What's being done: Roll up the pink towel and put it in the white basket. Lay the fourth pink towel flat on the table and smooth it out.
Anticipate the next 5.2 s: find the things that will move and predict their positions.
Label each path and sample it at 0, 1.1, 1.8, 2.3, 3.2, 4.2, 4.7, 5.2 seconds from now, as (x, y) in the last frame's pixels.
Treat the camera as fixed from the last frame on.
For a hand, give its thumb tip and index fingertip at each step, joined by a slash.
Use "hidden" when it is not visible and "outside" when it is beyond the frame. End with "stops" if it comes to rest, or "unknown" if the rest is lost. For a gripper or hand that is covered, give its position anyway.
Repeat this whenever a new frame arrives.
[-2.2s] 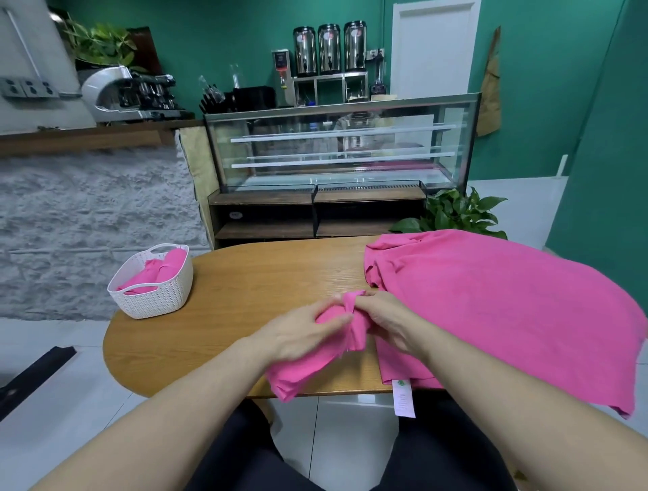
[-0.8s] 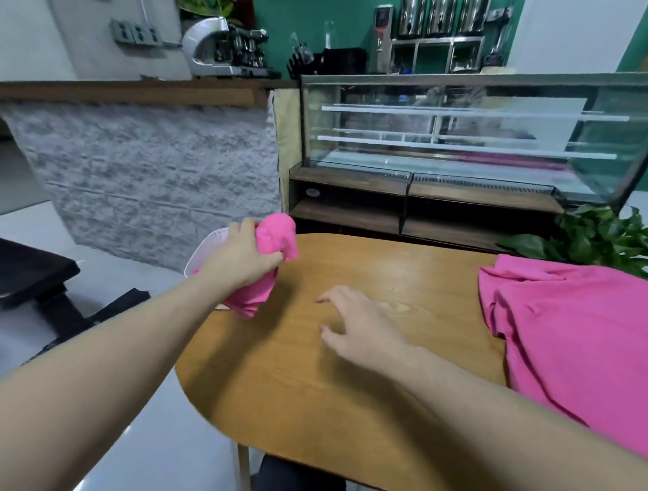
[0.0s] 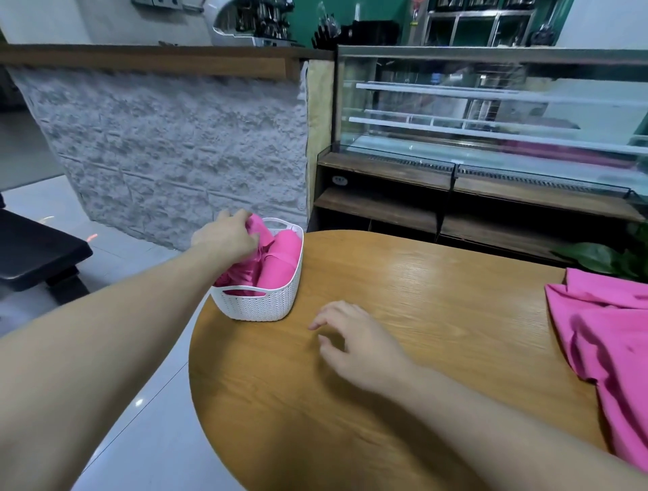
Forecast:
rolled pink towel: (241, 259) (225, 230) stops
large pink towel with white tag: (611, 349) (611, 349) outside outside (592, 400) (506, 376) (510, 371) (482, 341)
left hand: (255, 232)/(247, 220) (634, 453)/(627, 420) outside outside (399, 288)/(404, 270) (430, 289)/(424, 274) (602, 383)/(570, 376) (634, 430)/(610, 419)
right hand: (319, 337)/(309, 326) outside outside outside (558, 434)/(529, 387) (561, 340)/(547, 330) (615, 391)/(574, 364) outside

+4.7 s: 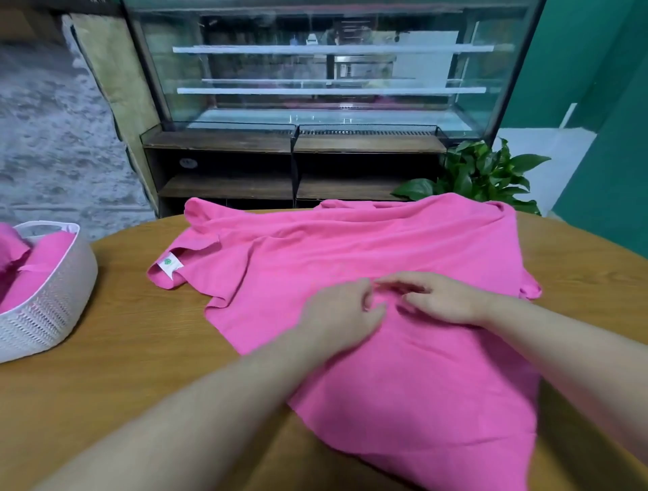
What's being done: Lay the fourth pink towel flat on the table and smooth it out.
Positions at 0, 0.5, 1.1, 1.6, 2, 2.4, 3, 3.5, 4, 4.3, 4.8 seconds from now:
large pink towel with white tag: (380, 309) (376, 304) (377, 290) (357, 284) (349, 290) (348, 304) (380, 394) (354, 381) outside outside (321, 411)
left hand: (385, 302)/(363, 304) (410, 335)/(404, 330) (371, 301)/(382, 313) (379, 318)/(364, 276) (304, 300)/(310, 299) (408, 366)/(390, 325) (385, 325)/(366, 350) (251, 293)/(218, 301) (314, 362)/(323, 424) (330, 453)/(317, 433) (179, 318)/(169, 319)
right hand: (405, 304)/(374, 291) (513, 312)/(491, 304) (410, 333)/(423, 260) (362, 305)/(372, 264) (389, 282)/(382, 262) (410, 275)/(382, 249) (389, 373)/(438, 327) (448, 294)/(451, 301) (342, 331)/(369, 271) (355, 468)/(383, 387) (414, 325)/(443, 372)

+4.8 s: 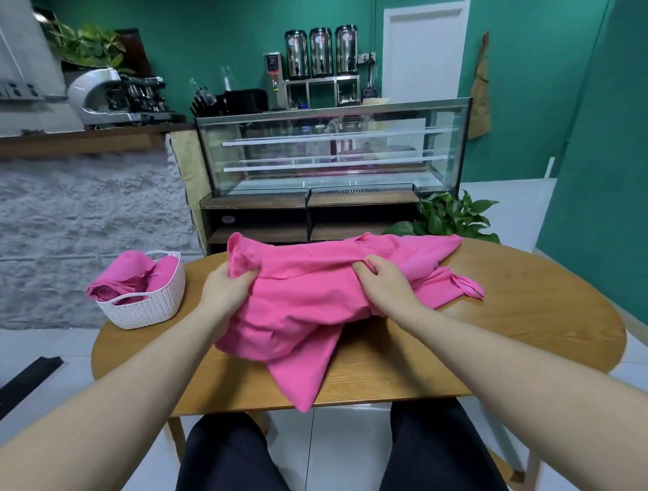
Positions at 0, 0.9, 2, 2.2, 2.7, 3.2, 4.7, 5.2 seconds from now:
large pink towel with white tag: (319, 289) (326, 280) (336, 293) (341, 306) (336, 327) (332, 318) (338, 295) (338, 290)
left hand: (263, 265)/(255, 270) (286, 268)/(294, 265) (242, 284)/(257, 277) (265, 321)/(271, 312) (272, 302)/(267, 291) (261, 287)/(254, 281) (322, 259)/(314, 255) (307, 265)/(302, 256)
right hand: (357, 263)/(368, 280) (424, 277)/(425, 268) (410, 352)/(429, 338) (428, 343)/(433, 347) (368, 316)/(368, 318) (292, 281)/(290, 284) (366, 247)/(369, 238) (350, 255)/(359, 242)

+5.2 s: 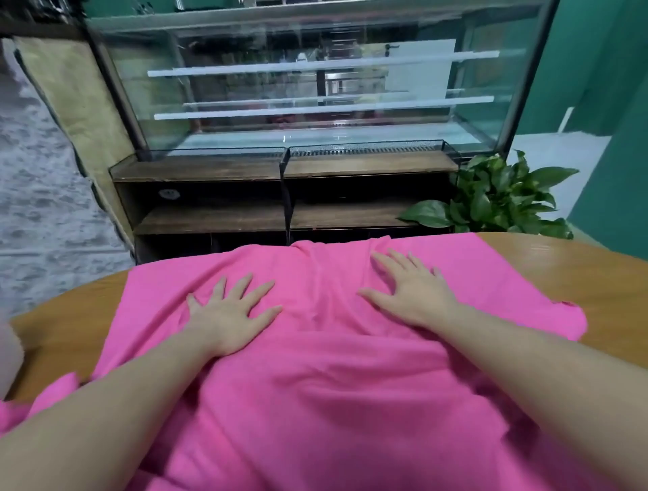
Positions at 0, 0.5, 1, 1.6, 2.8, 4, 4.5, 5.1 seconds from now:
large pink towel with white tag: (339, 354) (336, 352) (329, 414) outside hidden hidden hidden hidden
left hand: (279, 307)/(272, 281) (268, 287)/(264, 269) (259, 383)/(251, 382) outside unknown
right hand: (362, 286)/(375, 254) (404, 265)/(416, 249) (311, 404)/(323, 389) outside unknown

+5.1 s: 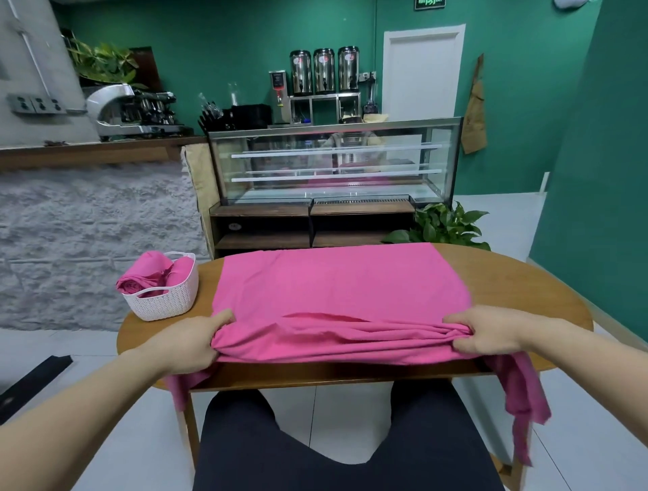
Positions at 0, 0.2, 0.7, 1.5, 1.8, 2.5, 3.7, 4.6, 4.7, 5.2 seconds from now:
large pink towel with white tag: (342, 306) (343, 306) (340, 307) (341, 310) (342, 308) (343, 316) (338, 321) (335, 321) (334, 316) (335, 307)
left hand: (215, 351)/(237, 329) (245, 371)/(248, 331) (214, 341)/(241, 310) (240, 359)/(243, 320) (202, 351)/(223, 348) (212, 364)/(224, 367) (255, 375)/(238, 340) (224, 298)/(231, 290) (230, 293)/(246, 281) (268, 265)/(260, 276)
right hand: (450, 348)/(458, 342) (459, 380)/(480, 349) (481, 340)/(458, 344) (464, 368)/(478, 360) (501, 349)/(491, 356) (477, 385)/(500, 360) (485, 385)/(498, 376) (443, 291)/(444, 282) (438, 282)/(442, 273) (413, 235)/(418, 244)

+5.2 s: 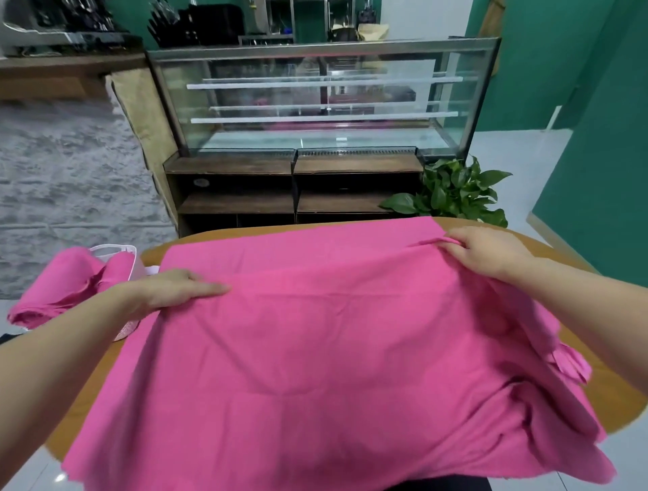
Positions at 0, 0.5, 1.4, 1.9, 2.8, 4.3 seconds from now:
large pink towel with white tag: (329, 349) (322, 337) (323, 336) (320, 332) (311, 306) (278, 300)
left hand: (231, 289)/(221, 302) (247, 268)/(241, 286) (244, 306)/(233, 289) (238, 245)/(238, 245) (228, 240)/(221, 248) (192, 241)/(192, 237)
right hand: (438, 240)/(443, 250) (425, 230)/(427, 229) (415, 234)/(415, 224) (387, 228)/(394, 220) (358, 225)/(360, 228) (256, 259)/(251, 250)

